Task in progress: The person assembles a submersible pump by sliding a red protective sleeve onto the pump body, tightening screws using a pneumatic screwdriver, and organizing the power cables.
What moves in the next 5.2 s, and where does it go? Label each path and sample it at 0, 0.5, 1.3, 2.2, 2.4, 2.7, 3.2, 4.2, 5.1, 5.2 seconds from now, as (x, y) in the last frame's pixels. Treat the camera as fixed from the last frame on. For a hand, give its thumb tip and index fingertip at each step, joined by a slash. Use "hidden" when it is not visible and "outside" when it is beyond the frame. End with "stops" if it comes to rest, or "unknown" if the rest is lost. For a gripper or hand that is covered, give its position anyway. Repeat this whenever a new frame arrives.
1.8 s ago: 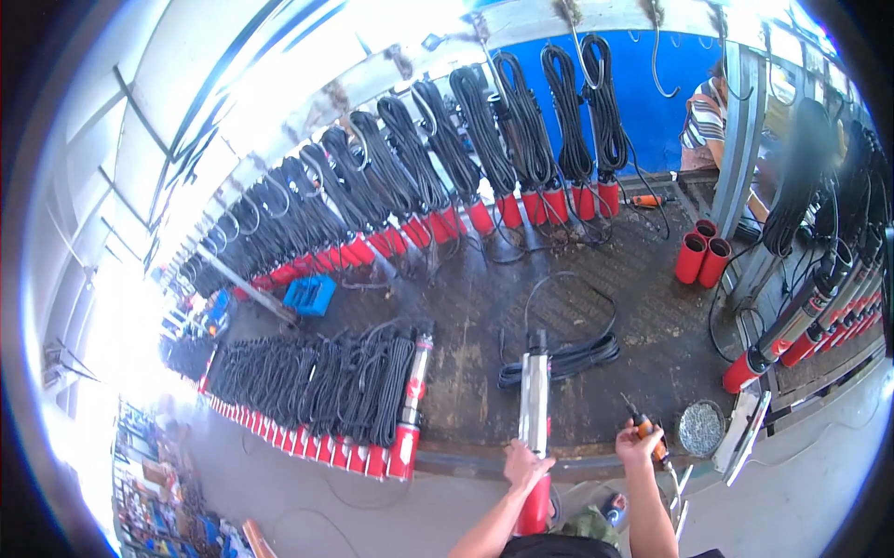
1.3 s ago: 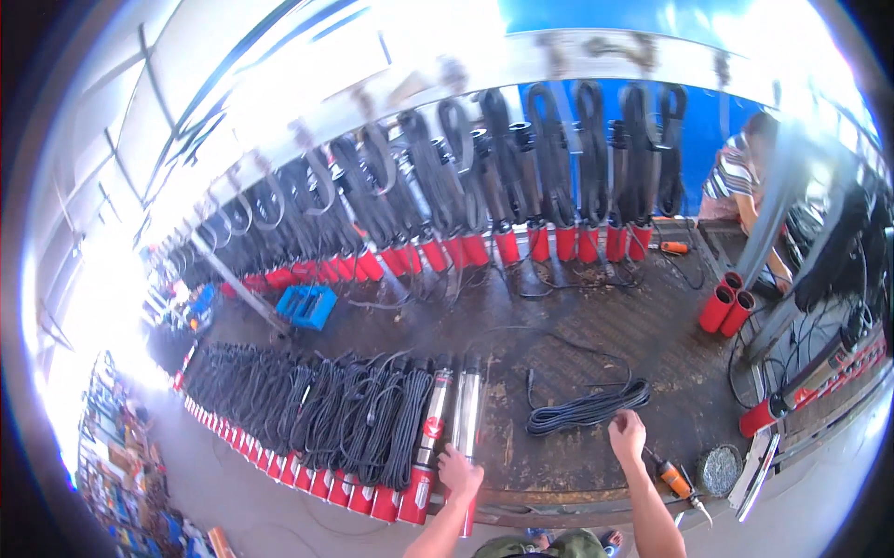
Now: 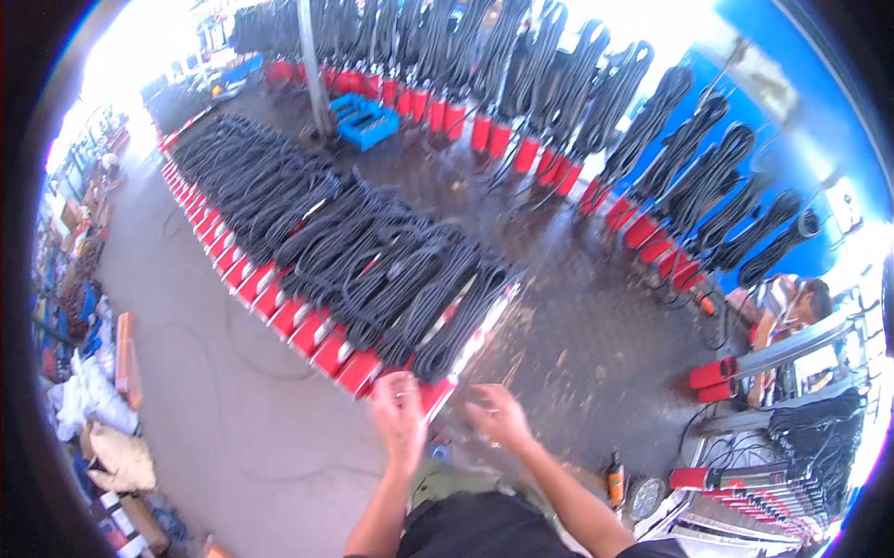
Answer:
steel pump with red sleeve: (730, 480) (730, 480) (718, 447) (711, 459) (713, 456) (725, 459) (680, 470) (642, 507) (637, 484) (641, 483)
coiled black power cable: (821, 411) (821, 411) (821, 411) (821, 411) (821, 411) (821, 411) (813, 400) (618, 395) stops
left hand: (413, 386)/(409, 377) (682, 470)/(683, 465) (785, 436)/(789, 412) (768, 443)/(767, 432) (772, 438)/(773, 427) (789, 447)/(798, 433) (745, 486)/(754, 464) outside outside outside
right hand: (472, 408)/(479, 388) (596, 471)/(612, 455) (621, 537)/(637, 517) (650, 489)/(657, 495) (653, 490)/(652, 492) (648, 493)/(648, 493) (771, 419)/(790, 434) (651, 426)/(635, 432) (616, 371)/(618, 361) (622, 370)/(624, 364)

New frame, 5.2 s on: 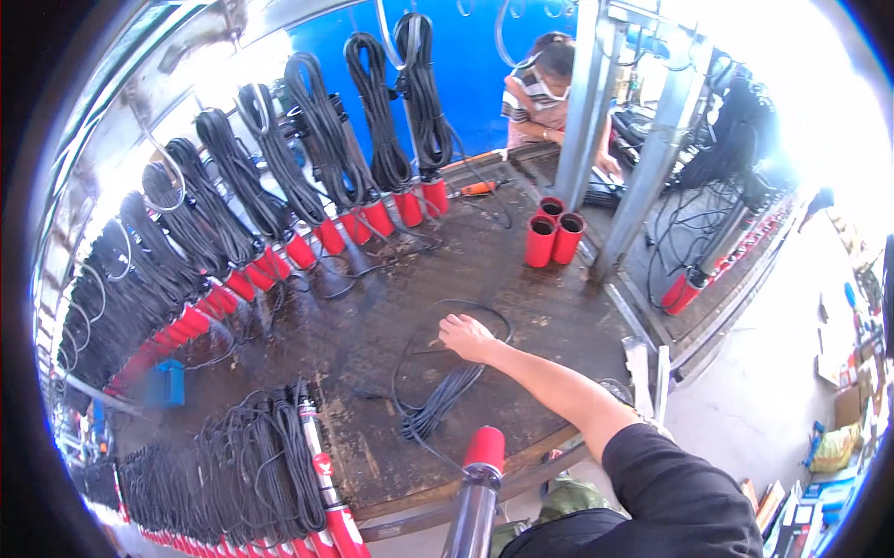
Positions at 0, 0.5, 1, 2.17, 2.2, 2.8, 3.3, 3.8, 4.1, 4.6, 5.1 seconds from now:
steel pump with red sleeve: (475, 509) (510, 486) (517, 520) (437, 522) (444, 525) (555, 544) (555, 542) (522, 556) (524, 556) outside (530, 553)
perforated metal mesh strip: hidden hidden hidden hidden hidden hidden (641, 373) (641, 374) (647, 371) (548, 439) (515, 475)
left hand: outside outside outside outside outside outside (505, 548)/(502, 543) (491, 504)/(499, 497) (505, 505)/(510, 496) (500, 485)/(504, 494) (501, 492)/(497, 494)
right hand: (456, 344)/(453, 338) (456, 351)/(452, 346) (507, 324)/(508, 301) (488, 416)/(466, 428) (488, 416)/(466, 430) (524, 476)/(515, 494) (643, 386)/(641, 335) (647, 345)/(647, 333) (650, 337)/(649, 327) (588, 413)/(587, 407) (530, 459)/(524, 459)

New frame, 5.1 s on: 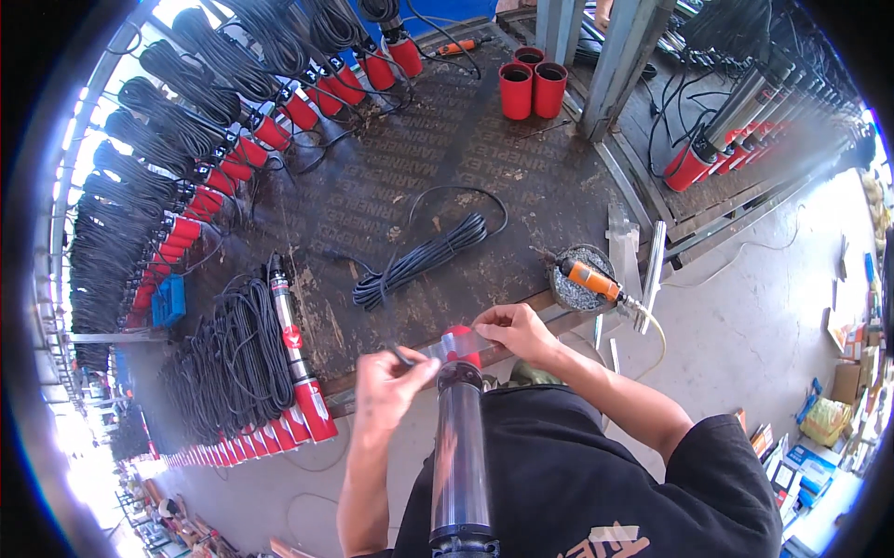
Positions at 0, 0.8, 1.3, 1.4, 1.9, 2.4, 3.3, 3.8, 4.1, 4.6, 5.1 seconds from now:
perforated metal mesh strip: (455, 346) (459, 377) (462, 372) (462, 372) (466, 375) (470, 375) (457, 370) (456, 370) (457, 373) stops
left hand: (430, 363)/(428, 366) (448, 415)/(443, 383) (446, 411)/(444, 381) (447, 411)/(444, 381) (445, 408)/(443, 380) (445, 408)/(444, 380) (439, 402)/(438, 376) (435, 400)/(436, 379) (440, 401)/(439, 379) (449, 414)/(440, 381) (454, 413)/(436, 382)
right hand: (479, 329)/(475, 329) (488, 387)/(474, 372) (474, 357)/(468, 354) (472, 359)/(470, 354) (470, 362)/(470, 358) (477, 363)/(477, 357) (551, 371)/(548, 371) (640, 376)/(637, 374) (589, 363)/(586, 352) (492, 392)/(473, 372) (492, 385)/(486, 375)

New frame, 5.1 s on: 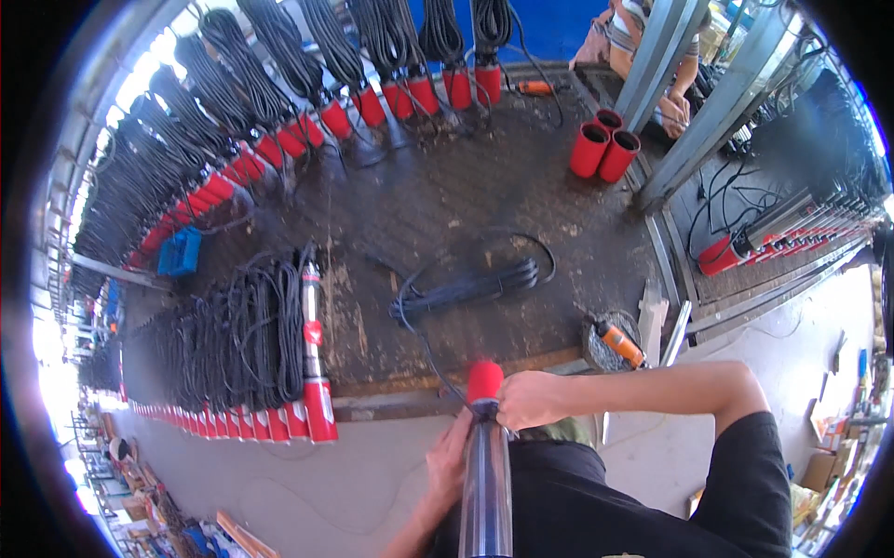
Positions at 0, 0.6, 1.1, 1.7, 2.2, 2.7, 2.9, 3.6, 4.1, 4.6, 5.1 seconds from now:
steel pump with red sleeve: (486, 467) (392, 318) (469, 313) (468, 311) (467, 308) (471, 308) (475, 308) (487, 305) (476, 308) (478, 307) (469, 309)
perforated metal mesh strip: (485, 410) (433, 353) (478, 350) (477, 350) (476, 346) (476, 344) (483, 342) (495, 337) (483, 339) (485, 339) (478, 338)
left hand: (478, 445)/(468, 413) (434, 370)/(434, 363) (468, 340)/(464, 356) (472, 352)/(470, 352) (501, 366)/(467, 342) (483, 354)/(479, 350) (498, 347)/(488, 339) (504, 344)/(480, 336) (498, 347)/(481, 334) (497, 347)/(474, 333) (492, 348)/(467, 328)
right hand: (518, 424)/(514, 414) (445, 380)/(441, 345) (463, 356)/(492, 341) (480, 343)/(485, 341) (481, 341)/(488, 344) (487, 343)/(494, 343) (508, 335)/(514, 330) (610, 356)/(609, 353) (523, 342)/(522, 337) (539, 323)/(532, 325) (632, 323)/(621, 326)

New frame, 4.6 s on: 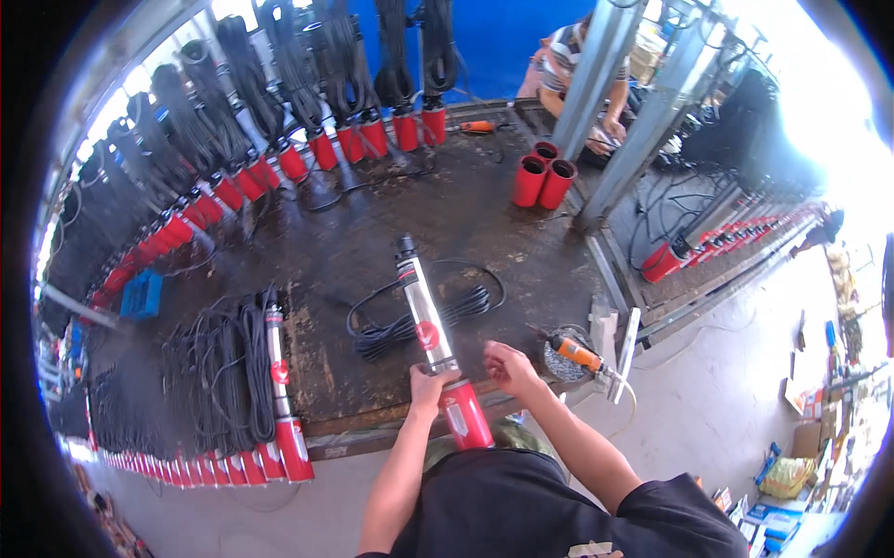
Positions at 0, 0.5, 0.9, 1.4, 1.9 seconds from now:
orange pneumatic screwdriver: (577, 354) (588, 347) (565, 350) (507, 340) (502, 342)
right hand: (493, 345)/(487, 349) (582, 333)/(572, 338) (545, 336)/(567, 309) (482, 336)/(489, 325) (485, 338)/(493, 326)

